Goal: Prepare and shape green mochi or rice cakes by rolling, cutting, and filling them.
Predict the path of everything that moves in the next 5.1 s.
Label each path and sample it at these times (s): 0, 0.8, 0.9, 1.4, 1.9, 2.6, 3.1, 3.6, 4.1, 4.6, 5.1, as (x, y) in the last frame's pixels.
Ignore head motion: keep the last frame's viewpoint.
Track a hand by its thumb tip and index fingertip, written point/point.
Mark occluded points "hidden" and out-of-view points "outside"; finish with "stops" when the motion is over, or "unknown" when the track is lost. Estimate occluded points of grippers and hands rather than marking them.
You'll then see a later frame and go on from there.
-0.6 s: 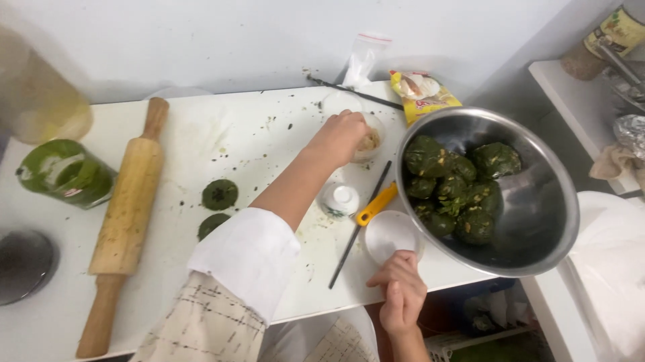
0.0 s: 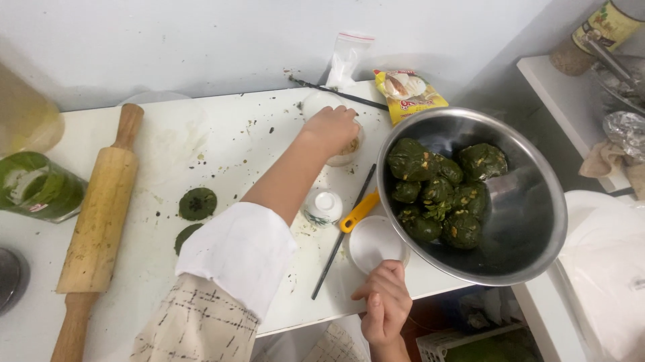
pinch of almond slices: hidden hidden (349, 133) (298, 139) (242, 168) (231, 168) stops
single almond slice: hidden hidden hidden hidden hidden hidden hidden (119, 190) (124, 192) (135, 203) (140, 200)
left hand: (340, 137)/(346, 133) (336, 138)/(344, 135) (336, 136)/(345, 132) (289, 143)/(294, 139) (232, 170)/(238, 164) (211, 151)/(219, 146) (173, 172)/(172, 163) (156, 184)/(159, 176) (157, 188)/(153, 179) (161, 197)/(161, 188) (155, 204)/(165, 192)
right hand: (373, 289)/(359, 295) (366, 285)/(357, 291) (365, 285)/(356, 292) (360, 278)/(348, 285) (358, 273)/(347, 283) (359, 270)/(349, 280) (233, 217)/(231, 196) (158, 190)/(159, 180) (189, 193)/(184, 188) (188, 201)/(179, 194) (216, 185)/(213, 174)

